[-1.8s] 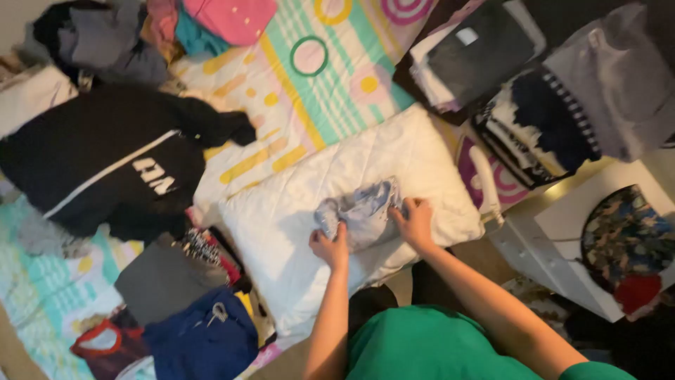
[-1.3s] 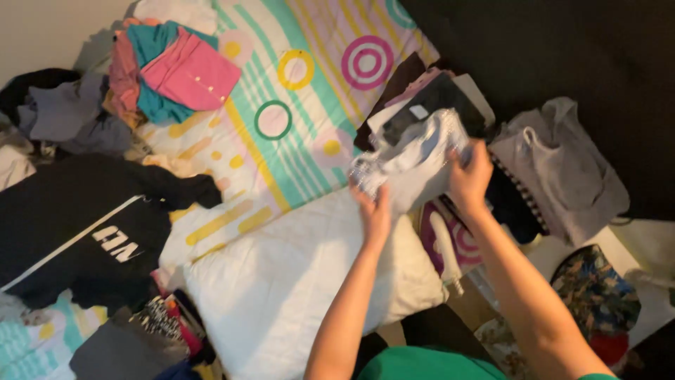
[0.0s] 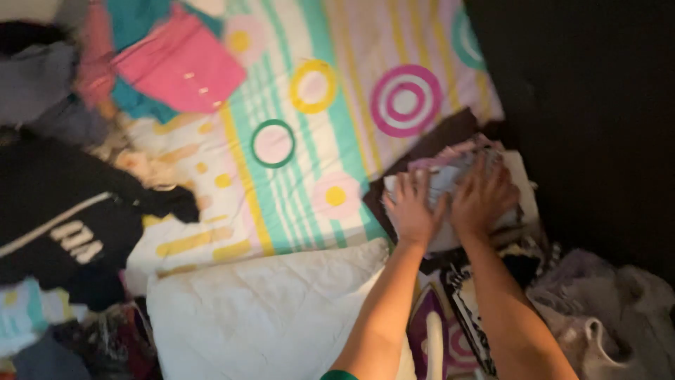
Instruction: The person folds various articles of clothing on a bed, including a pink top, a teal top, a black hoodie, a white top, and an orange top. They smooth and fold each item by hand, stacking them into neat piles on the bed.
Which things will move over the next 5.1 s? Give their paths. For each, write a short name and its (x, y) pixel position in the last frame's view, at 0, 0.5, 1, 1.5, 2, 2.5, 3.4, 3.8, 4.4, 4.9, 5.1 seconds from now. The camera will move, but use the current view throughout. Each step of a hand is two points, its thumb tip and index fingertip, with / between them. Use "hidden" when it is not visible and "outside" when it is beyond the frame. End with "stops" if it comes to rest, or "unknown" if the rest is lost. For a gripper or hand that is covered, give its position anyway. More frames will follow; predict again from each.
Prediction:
light blue-grey top: (447, 192) (413, 218) stops
pink buttoned top: (181, 63) (181, 63) (181, 63) (198, 99) (210, 155) (239, 259) outside outside (387, 328) (448, 197) (451, 198)
left hand: (443, 194)/(420, 167) (367, 216)/(343, 194) (208, 214)/(196, 210) (221, 196)/(193, 191) (224, 203)/(204, 198) (214, 296)/(226, 283) outside outside (355, 358)/(338, 313) (409, 233)/(370, 218) (433, 210)/(392, 190)
right hand: (466, 175)/(481, 151) (400, 199)/(396, 177) (242, 200)/(244, 185) (207, 130)/(204, 125) (228, 178)/(230, 165) (254, 276)/(255, 257) outside outside (449, 350)/(440, 331) (490, 225)/(489, 208) (462, 188)/(479, 161)

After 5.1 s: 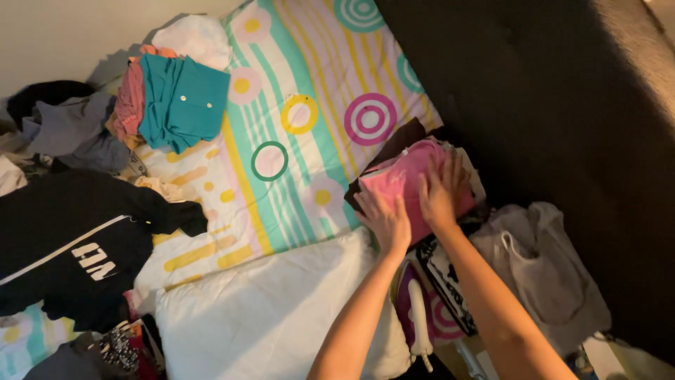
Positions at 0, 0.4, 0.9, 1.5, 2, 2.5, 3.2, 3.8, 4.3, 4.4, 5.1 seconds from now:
pink buttoned top: (413, 185) (416, 182) (427, 175) (463, 172) stops
teal buttoned top: (182, 102) (182, 102) (182, 102) (182, 102) (182, 102) (182, 102) (197, 158) (262, 259) outside outside outside
left hand: (400, 194)/(367, 182) (402, 181)/(385, 164) (404, 176)/(384, 160) (238, 232)/(234, 225) (203, 225)/(194, 220) (223, 187)/(211, 179) (232, 194)/(218, 186) (230, 301)/(238, 281) outside outside outside
right hand: (421, 176)/(430, 154) (412, 170)/(427, 148) (416, 166)/(429, 143) (282, 231)/(278, 210) (224, 234)/(222, 215) (177, 166)/(179, 134) (224, 186)/(209, 168) (283, 251)/(278, 248) (306, 372)/(299, 367) outside/(315, 378) outside

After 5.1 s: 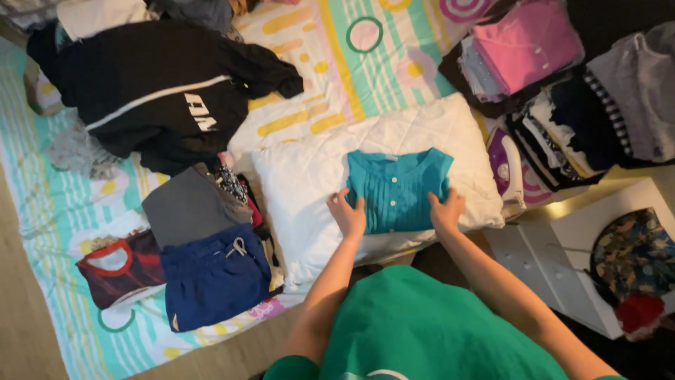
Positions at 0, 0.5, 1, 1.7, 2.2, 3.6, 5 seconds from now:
teal buttoned top: (399, 191) (395, 193) (388, 187) (533, 64) (526, 3) outside outside
black hoodie with white lettering: (153, 90) (153, 90) (153, 90) (153, 90) (153, 90) (153, 90) (168, 70)
left hand: (363, 198)/(343, 188) (362, 186)/(363, 187) (375, 192)/(353, 188) (502, 73)/(505, 72) (507, 15)/(499, 22) (485, 31)/(462, 13) (269, 96)/(252, 96)
right hand: (428, 193)/(447, 185) (427, 185)/(426, 183) (412, 185)/(419, 179) (579, 38)/(561, 46) outside (518, 18)/outside (273, 70)/(269, 49)

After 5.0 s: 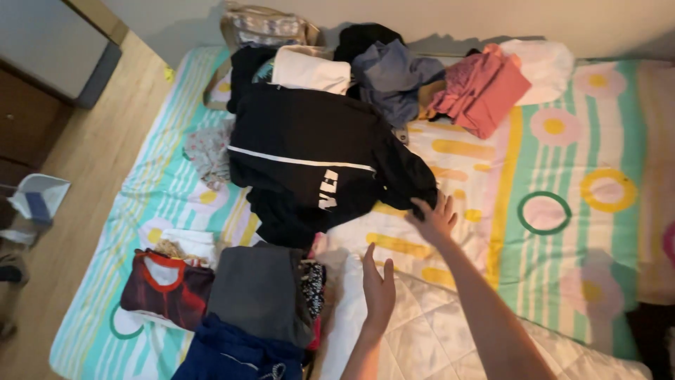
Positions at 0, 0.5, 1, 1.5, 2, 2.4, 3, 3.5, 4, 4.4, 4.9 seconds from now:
black hoodie with white lettering: (311, 153) (316, 166) (372, 247) outside outside outside outside outside outside outside (527, 343)
left hand: (390, 260)/(371, 243) (372, 263)/(355, 247) (403, 303)/(398, 283) outside outside (372, 353)/(361, 332) outside outside/(359, 368) outside/(457, 348) outside (317, 329)/(316, 293)
right hand: (406, 217)/(415, 196) (409, 272)/(406, 269) outside outside unknown

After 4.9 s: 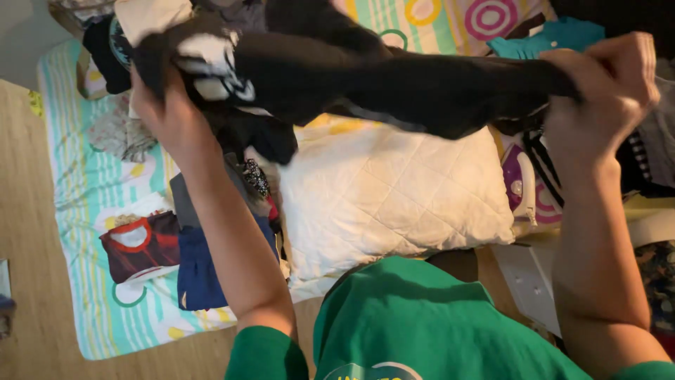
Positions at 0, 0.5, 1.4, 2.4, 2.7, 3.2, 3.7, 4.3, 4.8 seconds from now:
black hoodie with white lettering: (353, 79) (386, 114) (395, 187) (386, 182) (391, 174) (390, 174) (387, 180) (374, 180) (386, 188)
left hand: (168, 69)/(152, 44) (215, 83)/(221, 76) (315, 264)/(318, 260) (303, 248)/(290, 242) (295, 212)/(288, 206) (356, 239)/(345, 214) (352, 225)/(337, 206) (358, 249)/(348, 226) (291, 232)/(311, 233)
right hand: (560, 92)/(551, 66) (532, 56)/(541, 34) (490, 261)/(475, 255) (472, 203)/(492, 200) (487, 192)/(511, 185) (406, 221)/(407, 197) (385, 177)/(389, 157) (363, 152)/(360, 136) (452, 229)/(439, 224)

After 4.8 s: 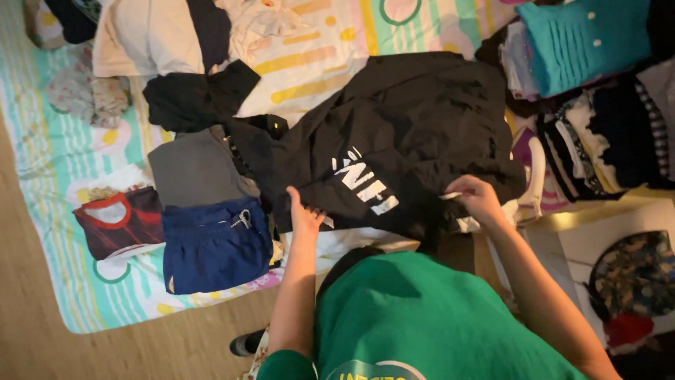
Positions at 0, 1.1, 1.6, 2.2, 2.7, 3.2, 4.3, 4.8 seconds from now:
black hoodie with white lettering: (395, 148) (403, 152) (400, 146) (400, 149) (397, 151) (407, 144) (373, 115) (380, 122)
left hand: (290, 189)/(311, 192) (359, 174)/(343, 156) (347, 180)/(334, 173) (368, 229)/(360, 192) (335, 227)/(353, 205) (373, 199)/(363, 181) (268, 77)/(264, 80) (300, 78)/(282, 85)
right hand: (464, 197)/(451, 190) (459, 183)/(460, 168) (465, 175)/(484, 149) (419, 232)/(422, 191) (461, 216)/(452, 186) (434, 211)/(430, 186) (413, 72)/(417, 54) (438, 65)/(442, 34)

